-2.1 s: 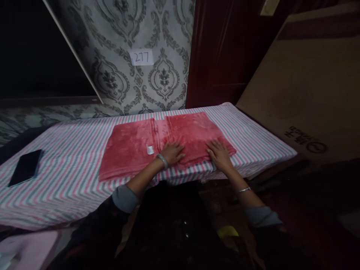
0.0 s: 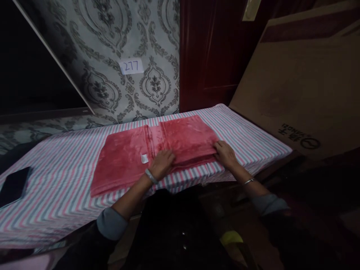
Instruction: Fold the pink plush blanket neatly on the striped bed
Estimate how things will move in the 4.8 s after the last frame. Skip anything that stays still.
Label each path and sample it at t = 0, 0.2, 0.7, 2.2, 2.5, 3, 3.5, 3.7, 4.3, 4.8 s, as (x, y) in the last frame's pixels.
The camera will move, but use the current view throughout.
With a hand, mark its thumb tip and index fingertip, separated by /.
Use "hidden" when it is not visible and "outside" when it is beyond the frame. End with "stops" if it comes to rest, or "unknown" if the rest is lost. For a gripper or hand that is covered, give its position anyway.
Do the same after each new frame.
pink plush blanket: (158, 149) (157, 148) (158, 150) (158, 151) (156, 152) (175, 143) (184, 144) (184, 145) (187, 142) (157, 154)
left hand: (171, 162)/(175, 161) (172, 169)/(176, 168) (168, 167)/(174, 165) (96, 174)/(92, 169) (102, 169)/(106, 168) (161, 113)/(160, 113) (160, 134)/(157, 132) (159, 139)/(155, 137) (173, 146)/(172, 144) (110, 143)/(111, 144)
right hand: (214, 151)/(210, 149) (217, 155)/(211, 151) (223, 154)/(218, 151) (158, 167)/(157, 155) (139, 178)/(139, 163) (177, 123)/(168, 123) (198, 133)/(194, 134) unknown

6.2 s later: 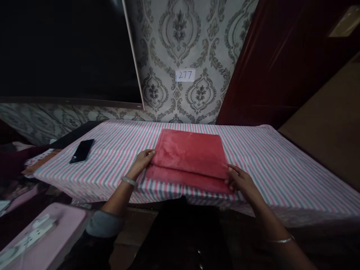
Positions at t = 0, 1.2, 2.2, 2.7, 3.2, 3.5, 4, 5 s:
left hand: (156, 150)/(155, 150) (153, 156)/(151, 150) (177, 141)/(172, 135) (173, 144)/(170, 137) (179, 162)/(175, 149) (180, 165)/(175, 151) (175, 168)/(170, 155) (184, 150)/(187, 141)
right hand: (226, 167)/(224, 165) (227, 169)/(230, 162) (202, 143)/(204, 139) (203, 145)/(205, 139) (188, 162)/(188, 151) (189, 165)/(188, 154) (207, 183)/(206, 170) (200, 145)/(198, 137)

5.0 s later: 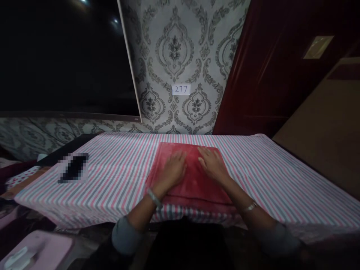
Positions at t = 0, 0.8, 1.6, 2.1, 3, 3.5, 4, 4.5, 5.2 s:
left hand: (185, 164)/(187, 154) (184, 160)/(184, 151) (191, 195)/(191, 180) (182, 197)/(183, 186) (164, 183)/(163, 172) (177, 146)/(171, 142) (175, 150)/(169, 146) (175, 148)/(167, 145) (200, 206)/(199, 182)
right hand: (201, 158)/(198, 150) (188, 159)/(187, 151) (200, 196)/(196, 182) (213, 206)/(208, 193) (224, 199)/(221, 184) (205, 147)/(208, 143) (205, 151)/(207, 149) (205, 150)/(207, 148) (185, 154)/(182, 149)

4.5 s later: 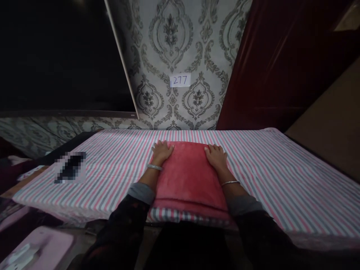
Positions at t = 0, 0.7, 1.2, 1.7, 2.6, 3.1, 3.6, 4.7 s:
left hand: (174, 145)/(165, 142) (199, 210)/(198, 184) (174, 191)/(179, 177) (164, 185)/(161, 172) (168, 174)/(167, 162) (171, 176)/(166, 162) (171, 179)/(166, 165) (156, 195)/(158, 183)
right hand: (206, 147)/(208, 145) (184, 152)/(181, 146) (173, 174)/(169, 162) (182, 195)/(177, 179) (205, 185)/(202, 172) (209, 184)/(214, 171) (205, 175)/(204, 162) (153, 176)/(151, 165)

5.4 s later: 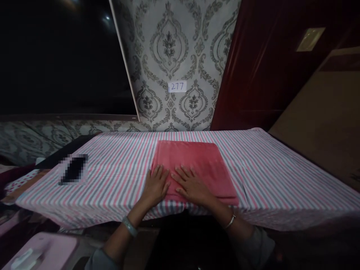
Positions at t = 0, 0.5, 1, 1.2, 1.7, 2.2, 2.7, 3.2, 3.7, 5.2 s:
left hand: (168, 181)/(169, 171) (188, 153)/(188, 145) (188, 154)/(187, 145) (200, 150)/(198, 142) (211, 156)/(211, 147) (212, 155)/(211, 145) (221, 163)/(218, 152) (202, 167)/(199, 155) (195, 189)/(200, 178) (150, 195)/(160, 178)
right hand: (176, 191)/(171, 177) (177, 182)/(172, 169) (182, 206)/(177, 185) (197, 181)/(192, 168) (199, 196)/(196, 178) (209, 203)/(203, 189) (214, 196)/(213, 180) (218, 202)/(218, 185) (215, 177)/(211, 164) (231, 196)/(222, 180)

